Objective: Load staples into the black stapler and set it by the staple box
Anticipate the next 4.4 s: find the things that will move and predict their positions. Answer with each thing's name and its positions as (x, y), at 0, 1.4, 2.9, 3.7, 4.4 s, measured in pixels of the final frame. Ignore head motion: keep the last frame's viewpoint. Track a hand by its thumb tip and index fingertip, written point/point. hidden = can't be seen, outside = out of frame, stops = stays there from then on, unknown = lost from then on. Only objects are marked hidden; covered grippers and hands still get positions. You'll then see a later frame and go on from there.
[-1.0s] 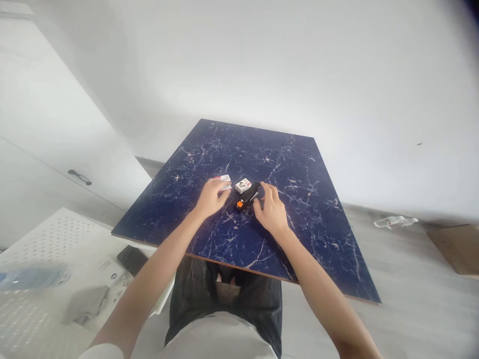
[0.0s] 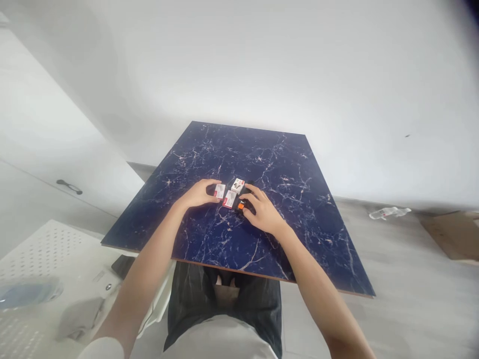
black stapler with orange tip: (244, 198) (245, 196) (246, 195) (246, 195) (277, 189)
white box with printed picture: (238, 185) (238, 185) (238, 186) (238, 186) (266, 181)
small red and white staple box: (219, 190) (236, 199) (235, 201) (235, 200) (265, 193)
small red and white staple box: (230, 198) (230, 198) (234, 208) (235, 209) (267, 200)
left hand: (221, 200)/(224, 183) (233, 200)/(237, 181) (235, 213)/(242, 189) (234, 211)/(244, 191) (263, 204)/(271, 187)
right hand: (247, 209)/(240, 198) (245, 211)/(248, 182) (245, 211)/(248, 183) (246, 210)/(248, 183) (274, 200)/(277, 184)

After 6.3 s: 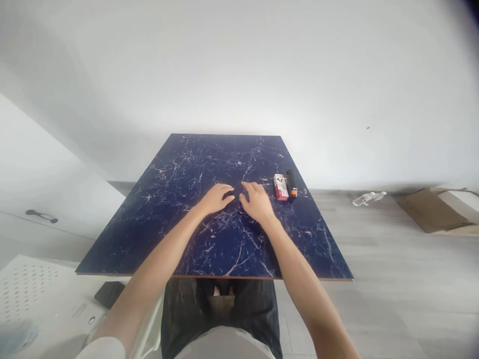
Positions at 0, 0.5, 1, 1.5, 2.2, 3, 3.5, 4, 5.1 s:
left hand: (236, 196)/(238, 189) (223, 204)/(234, 200) (230, 213)/(236, 198) (230, 211)/(237, 198) (230, 211)/(237, 196) (230, 211)/(237, 196) (231, 210)/(238, 198) (209, 185)/(204, 197) (220, 193)/(210, 202)
right hand: (245, 193)/(242, 182) (225, 208)/(218, 192) (215, 229)/(214, 196) (217, 226)/(214, 196) (217, 226)/(215, 196) (216, 226)/(214, 196) (216, 226)/(215, 196) (273, 182)/(286, 171) (274, 189)/(293, 175)

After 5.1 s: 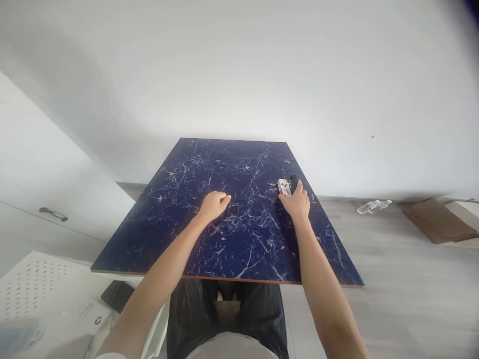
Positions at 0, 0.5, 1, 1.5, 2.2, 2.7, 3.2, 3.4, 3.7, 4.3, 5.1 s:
black stapler with orange tip: (294, 184) (249, 181) (204, 183) (177, 189) (182, 189) (182, 191) stops
white box with printed picture: (284, 185) (241, 184) (198, 184) (175, 185) (179, 183) stops
small red and white staple box: (287, 192) (245, 191) (196, 191) (167, 194) (172, 190) stops
left hand: (229, 196)/(220, 205) (205, 192)/(205, 196) (178, 192)/(182, 190) (164, 199)/(169, 195) (170, 196)/(175, 196) (177, 200)/(176, 197) stops
right hand: (281, 194)/(300, 180) (243, 195)/(254, 177) (195, 192)/(208, 178) (180, 198)/(186, 182) (196, 184)/(192, 180) (200, 182)/(200, 179) (199, 181)/(200, 184) (204, 176)/(204, 179) (206, 176)/(206, 177) (200, 189)/(194, 187) (204, 183)/(197, 183)

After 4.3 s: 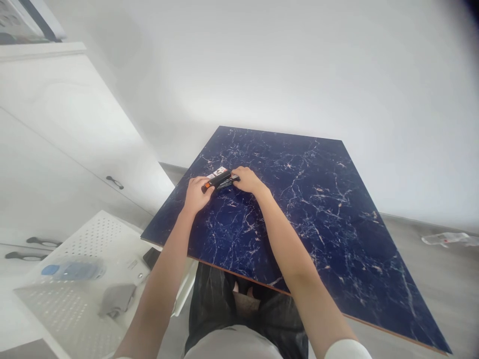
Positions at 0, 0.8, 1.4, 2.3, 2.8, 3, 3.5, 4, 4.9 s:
black stapler with orange tip: (219, 182) (219, 181) (218, 179) (217, 180) (221, 181) (221, 181) (223, 183) (235, 188) (274, 204)
white box with printed picture: (221, 172) (221, 172) (221, 172) (221, 172) (221, 172) (221, 172) (218, 172) (230, 175) (269, 191)
small red and white staple box: (212, 177) (212, 177) hidden hidden (212, 182) (201, 180) (212, 183) (227, 184) (265, 204)
small red and white staple box: hidden hidden hidden hidden hidden (211, 186) hidden hidden (260, 210)
left hand: (212, 187)/(212, 183) (212, 187)/(212, 183) (212, 186)/(211, 184) (214, 187)/(211, 182) (207, 184)/(210, 182) (198, 183)/(200, 180) (210, 181)/(212, 171) (226, 188)/(232, 176) (258, 196)/(265, 189)
right hand: (237, 181)/(231, 178) (243, 176)/(235, 174) (247, 174)/(245, 168) (236, 180)/(233, 167) (239, 180)/(231, 175) (239, 180)/(232, 175) (237, 181)/(231, 175) (249, 174)/(245, 169) (283, 211)/(276, 196)

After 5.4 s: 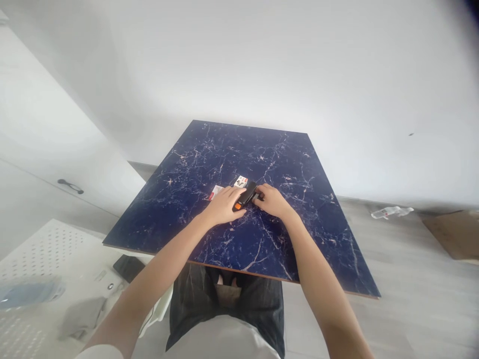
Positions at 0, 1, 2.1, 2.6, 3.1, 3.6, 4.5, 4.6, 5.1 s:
black stapler with orange tip: (245, 196) (239, 191) stops
left hand: (244, 211)/(248, 192) (225, 193)/(229, 187) (218, 192)/(223, 183) (219, 192)/(224, 183) (218, 192)/(224, 184) (218, 192)/(223, 185) (222, 197)/(228, 182) (223, 197)/(228, 182) (226, 200)/(228, 184)
right hand: (255, 199)/(255, 197) (258, 198)/(257, 197) (273, 199)/(272, 191) (261, 196)/(256, 196) (261, 196)/(257, 197) (261, 197)/(255, 197) (264, 198)/(260, 194) (263, 197)/(258, 193) (255, 200)/(254, 176)

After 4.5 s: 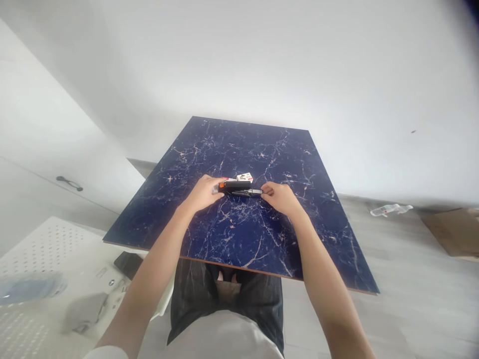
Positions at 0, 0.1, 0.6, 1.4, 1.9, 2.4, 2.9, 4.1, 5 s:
black stapler with orange tip: (236, 187) (236, 187) (238, 188) (248, 192) stops
small red and white staple box: (229, 180) (229, 180) (229, 180) (229, 180) (234, 183) (234, 188) (227, 188) (240, 196) (239, 197)
small red and white staple box: (215, 189) (215, 189) (215, 189) (214, 189) (239, 199) (243, 204) stops
left hand: (223, 194)/(228, 179) (224, 194)/(228, 179) (227, 198)/(229, 181) (217, 200)/(220, 182) (233, 200)/(241, 188) (233, 194)/(232, 189) (227, 196)/(233, 184) (241, 210)/(246, 187) (240, 181)/(246, 179)
right hand: (264, 195)/(260, 191) (263, 195)/(259, 191) (255, 197)/(255, 174) (249, 193)/(255, 175) stops

